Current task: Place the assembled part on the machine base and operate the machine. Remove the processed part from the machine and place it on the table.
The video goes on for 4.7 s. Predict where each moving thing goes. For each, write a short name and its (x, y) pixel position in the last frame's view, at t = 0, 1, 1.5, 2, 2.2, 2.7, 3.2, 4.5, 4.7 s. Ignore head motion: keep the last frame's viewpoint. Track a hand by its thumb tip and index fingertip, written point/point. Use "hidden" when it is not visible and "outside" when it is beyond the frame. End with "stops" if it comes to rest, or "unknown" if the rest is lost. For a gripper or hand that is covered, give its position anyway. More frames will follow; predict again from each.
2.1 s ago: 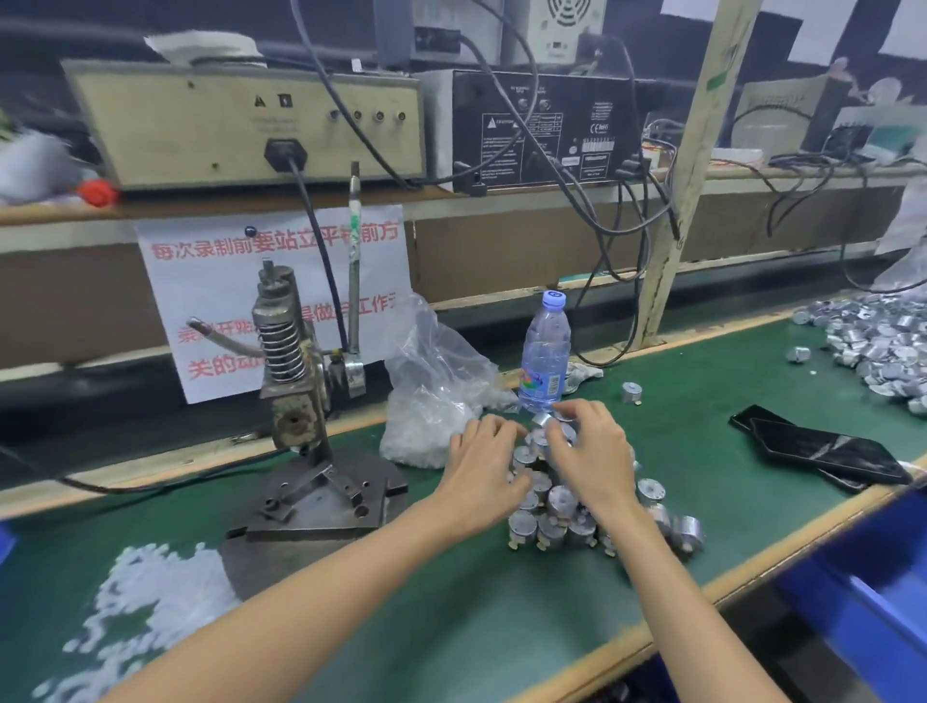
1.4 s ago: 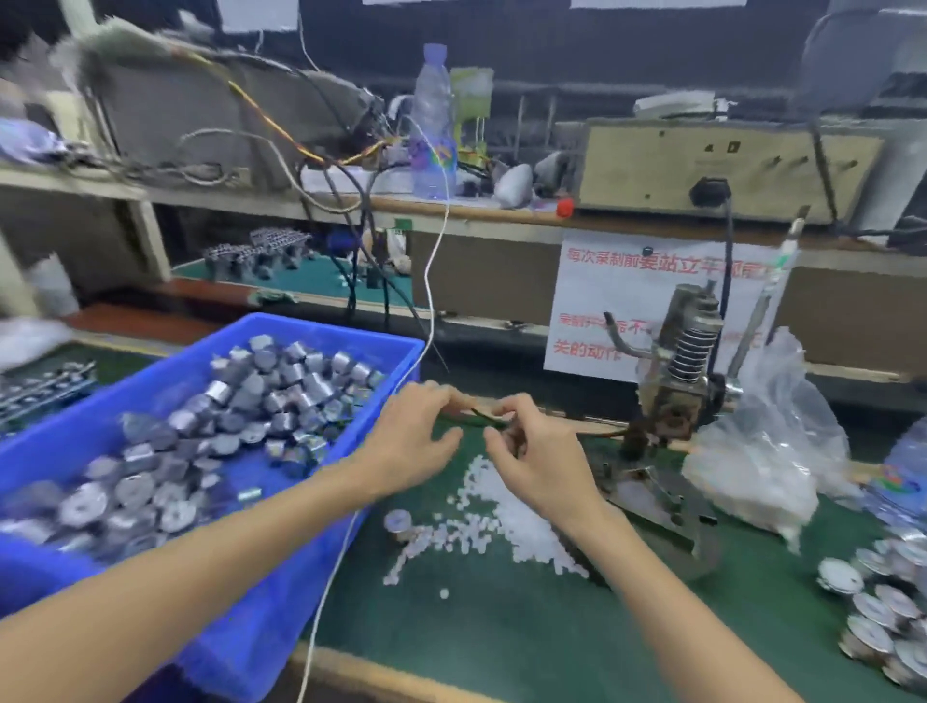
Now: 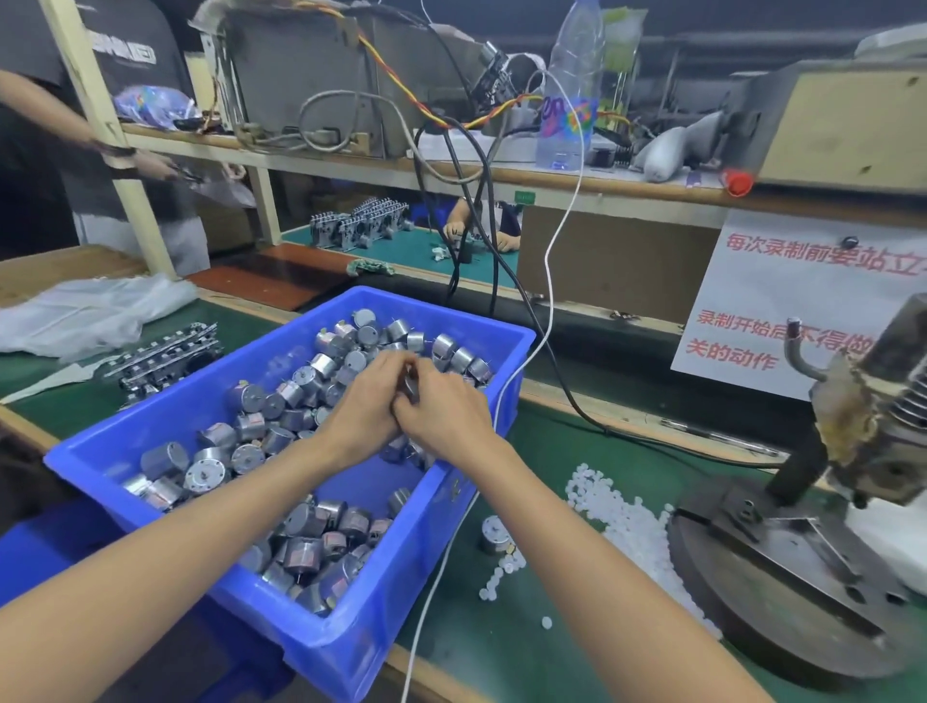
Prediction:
small silver cylindrical motor: (410, 383) (622, 587) (638, 585) (633, 602) (632, 599) (631, 595) (628, 597) (610, 599) (610, 600)
left hand: (401, 402)/(415, 372) (551, 643)/(544, 626) (621, 625)/(617, 627) (618, 627)/(616, 606) (612, 620)/(615, 607) (613, 615)/(612, 607) (602, 614)/(599, 576) (578, 610)/(603, 579) (574, 610)/(605, 577)
right hand: (400, 385)/(409, 367) (612, 590)/(616, 567) (630, 588)/(632, 568) (628, 605)/(625, 581) (628, 604)/(624, 577) (627, 599)/(624, 572) (623, 600)/(620, 577) (608, 618)/(598, 579) (607, 619)/(597, 583)

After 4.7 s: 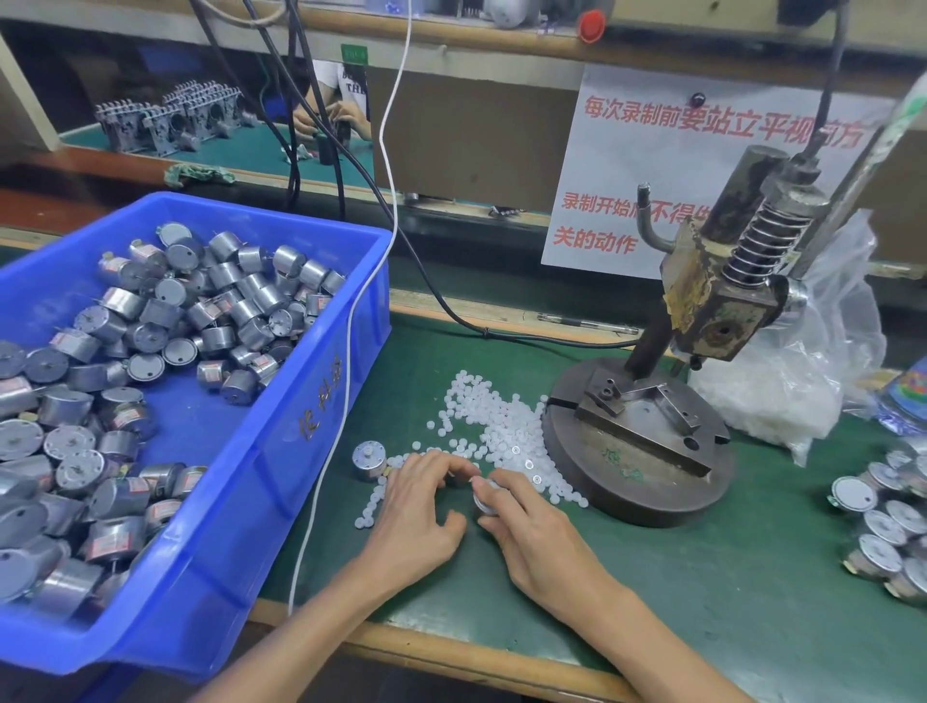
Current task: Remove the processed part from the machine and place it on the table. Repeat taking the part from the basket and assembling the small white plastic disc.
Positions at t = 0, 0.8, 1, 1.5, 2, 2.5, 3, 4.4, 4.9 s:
metal press lever: (862, 171) (862, 171) (862, 171) (862, 171) outside outside (871, 160) stops
small silver cylindrical motor: (487, 497) (653, 430) (651, 405) (652, 401) (650, 402) (650, 401) (687, 427) outside hidden
left hand: (452, 515)/(479, 478) (674, 450)/(660, 419) (663, 413)/(650, 383) (672, 411)/(657, 378) (667, 409)/(646, 377) (666, 410)/(648, 381) (712, 444)/(687, 417) (923, 479)/outside (897, 423)/(894, 424)
right hand: (484, 515)/(474, 485) (673, 426)/(653, 436) (678, 456)/(680, 438) (904, 186)/(922, 144) outside outside (732, 426)/(744, 417) outside outside

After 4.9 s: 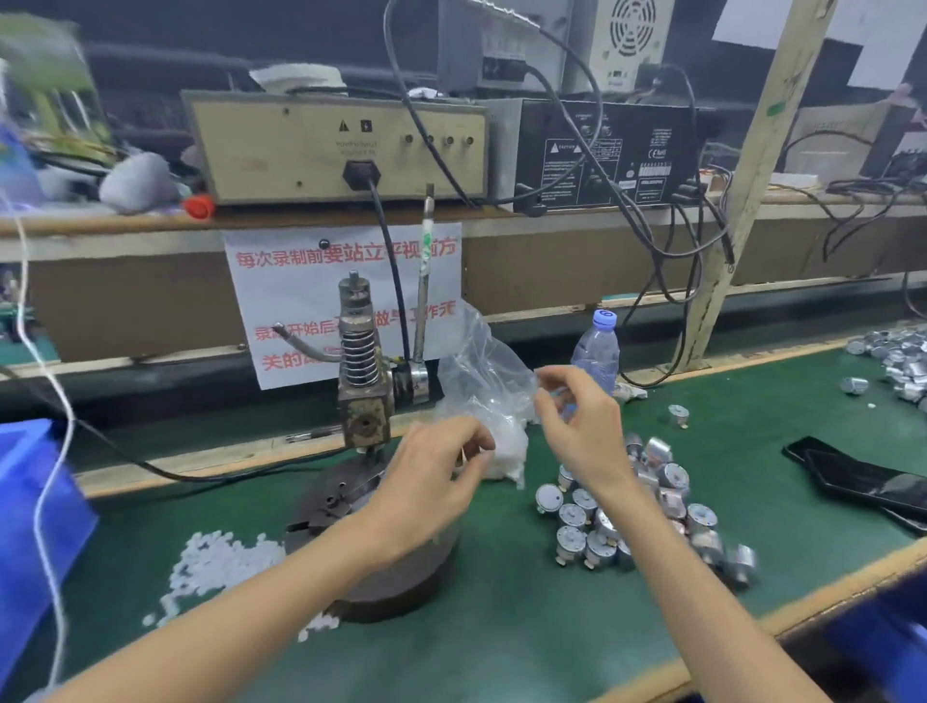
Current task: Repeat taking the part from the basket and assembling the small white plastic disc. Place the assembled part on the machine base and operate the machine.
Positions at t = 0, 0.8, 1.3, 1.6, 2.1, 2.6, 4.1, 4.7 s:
small silver cylindrical motor: hidden hidden hidden hidden hidden (254, 609) (234, 671) (223, 683)
left hand: (491, 451)/(491, 452) outside outside outside outside (193, 657)/(194, 647) (190, 684)/(192, 668) (205, 696)/(211, 669)
right hand: (537, 390)/(534, 375) outside outside outside outside/(5, 552) (231, 622)/(221, 612) (233, 674)/(231, 661) (225, 698)/(219, 676)

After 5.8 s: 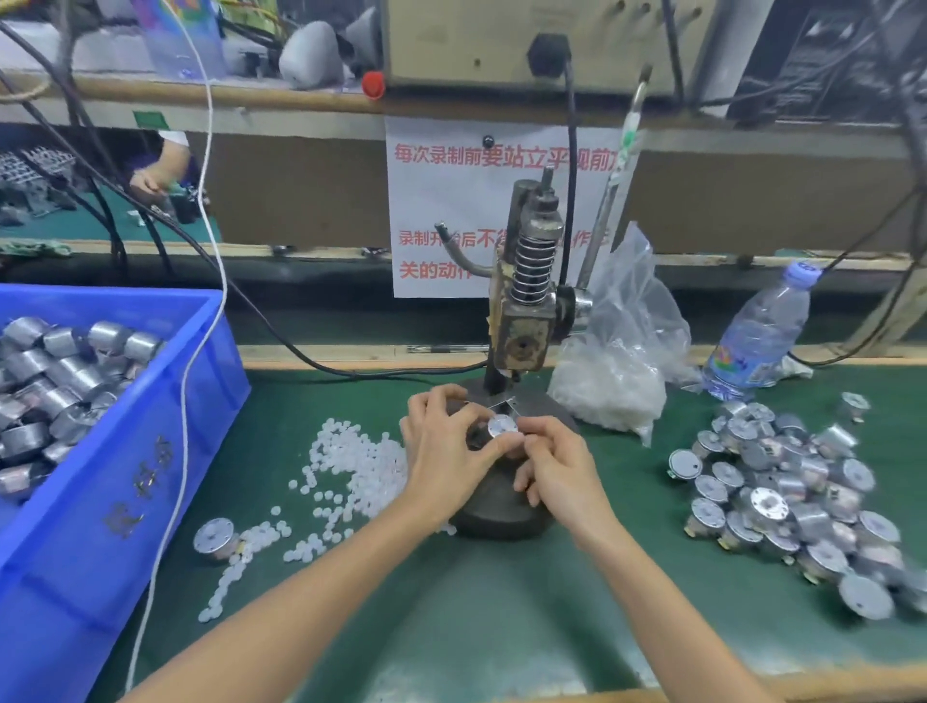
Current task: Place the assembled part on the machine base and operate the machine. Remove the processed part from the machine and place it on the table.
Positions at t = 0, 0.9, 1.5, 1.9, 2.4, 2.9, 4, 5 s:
metal press lever: (614, 181) (614, 181) (683, 287) (638, 199) (609, 198) stops
small silver cylindrical motor: (501, 428) (504, 416) (504, 417) (504, 414) (566, 447) (828, 438) hidden hidden
left hand: (520, 431)/(493, 416) (518, 421)/(503, 394) (517, 419)/(500, 394) (513, 420)/(501, 395) (560, 464)/(563, 435) (754, 469)/(759, 448) (486, 423)/(497, 421) outside/(15, 469)
right hand: (530, 435)/(509, 427) (659, 162)/(662, 138) (695, 256)/(685, 270) (645, 167)/(657, 125) (549, 451)/(559, 437) (812, 433)/(824, 426) (510, 419)/(504, 428) (20, 456)/(42, 452)

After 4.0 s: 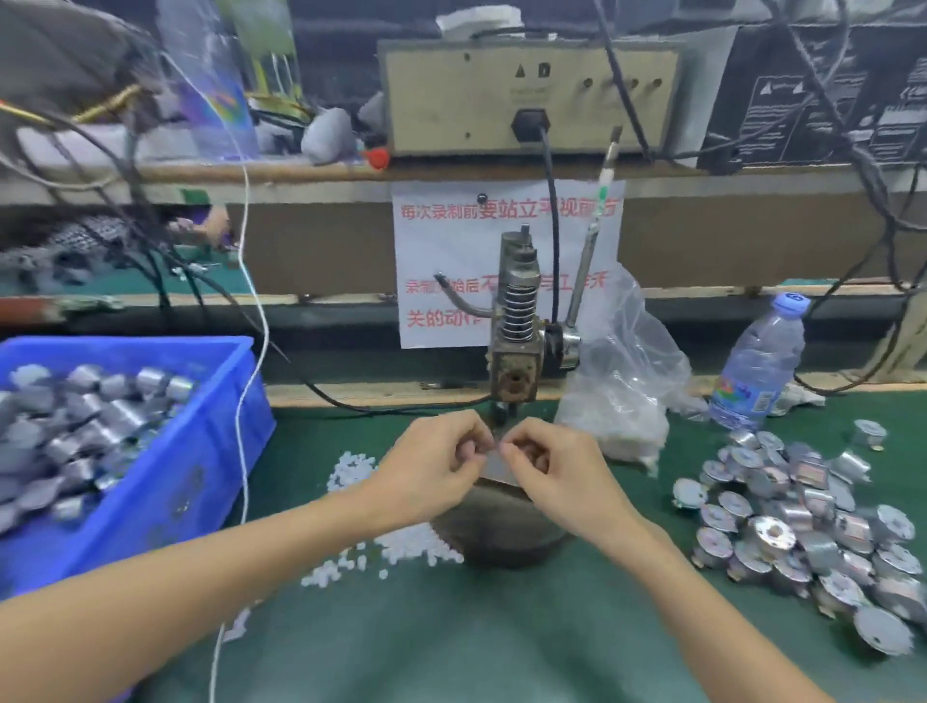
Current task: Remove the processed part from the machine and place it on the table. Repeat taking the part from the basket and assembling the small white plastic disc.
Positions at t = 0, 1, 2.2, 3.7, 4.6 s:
small silver cylindrical motor: hidden hidden (147, 393) (391, 575) (380, 581)
left hand: (482, 452)/(491, 450) (43, 531)/(67, 500) (161, 405)/(151, 378) (349, 568)/(356, 568) (368, 593)/(370, 592)
right hand: (504, 448)/(499, 457) (73, 487)/(90, 484) (120, 392)/(135, 386) (389, 581)/(388, 572) (378, 583)/(376, 572)

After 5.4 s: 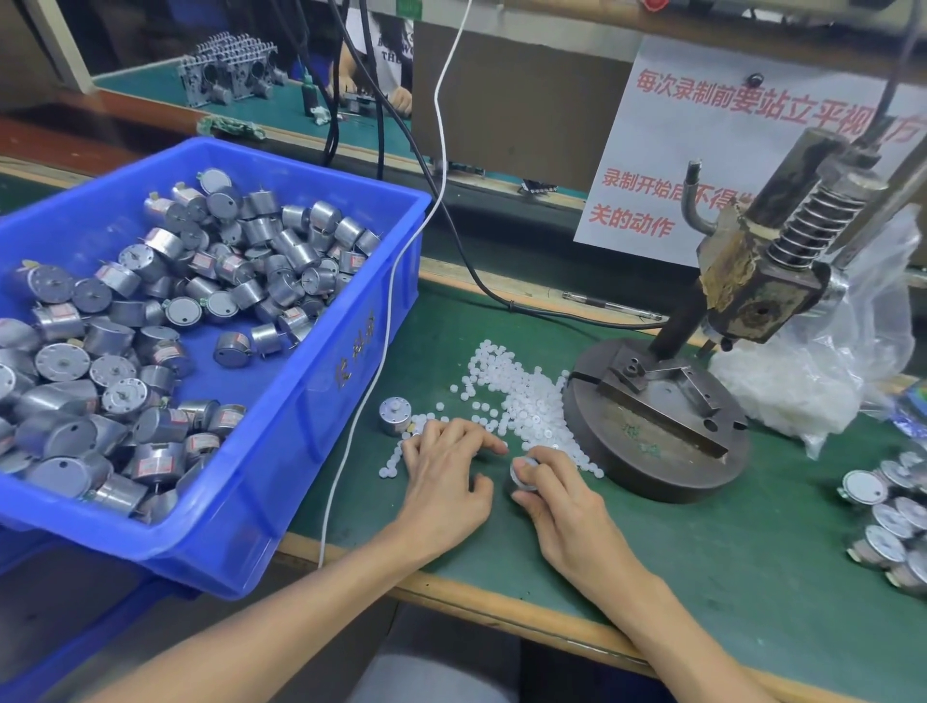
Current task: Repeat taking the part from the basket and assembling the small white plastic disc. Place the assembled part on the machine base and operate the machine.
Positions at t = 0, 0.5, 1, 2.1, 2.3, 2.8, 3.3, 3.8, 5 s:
metal press lever: (886, 196) (886, 196) (886, 196) outside outside outside stops
small silver cylindrical motor: (524, 473) (550, 462) (682, 402) (678, 382) (677, 381) (678, 381) (839, 465) outside hidden
left hand: (474, 474)/(505, 449) (546, 489)/(558, 442) (701, 410)/(686, 382) (698, 383)/(674, 364) (699, 383)/(674, 364) (697, 384)/(676, 361) (820, 484)/(845, 454) (902, 534)/(907, 491) (412, 278)/(423, 255)
right hand: (519, 489)/(515, 468) (561, 445)/(556, 457) (703, 428)/(701, 413) outside outside (903, 216)/outside (812, 453)/(826, 444) outside (443, 266)/(438, 251)

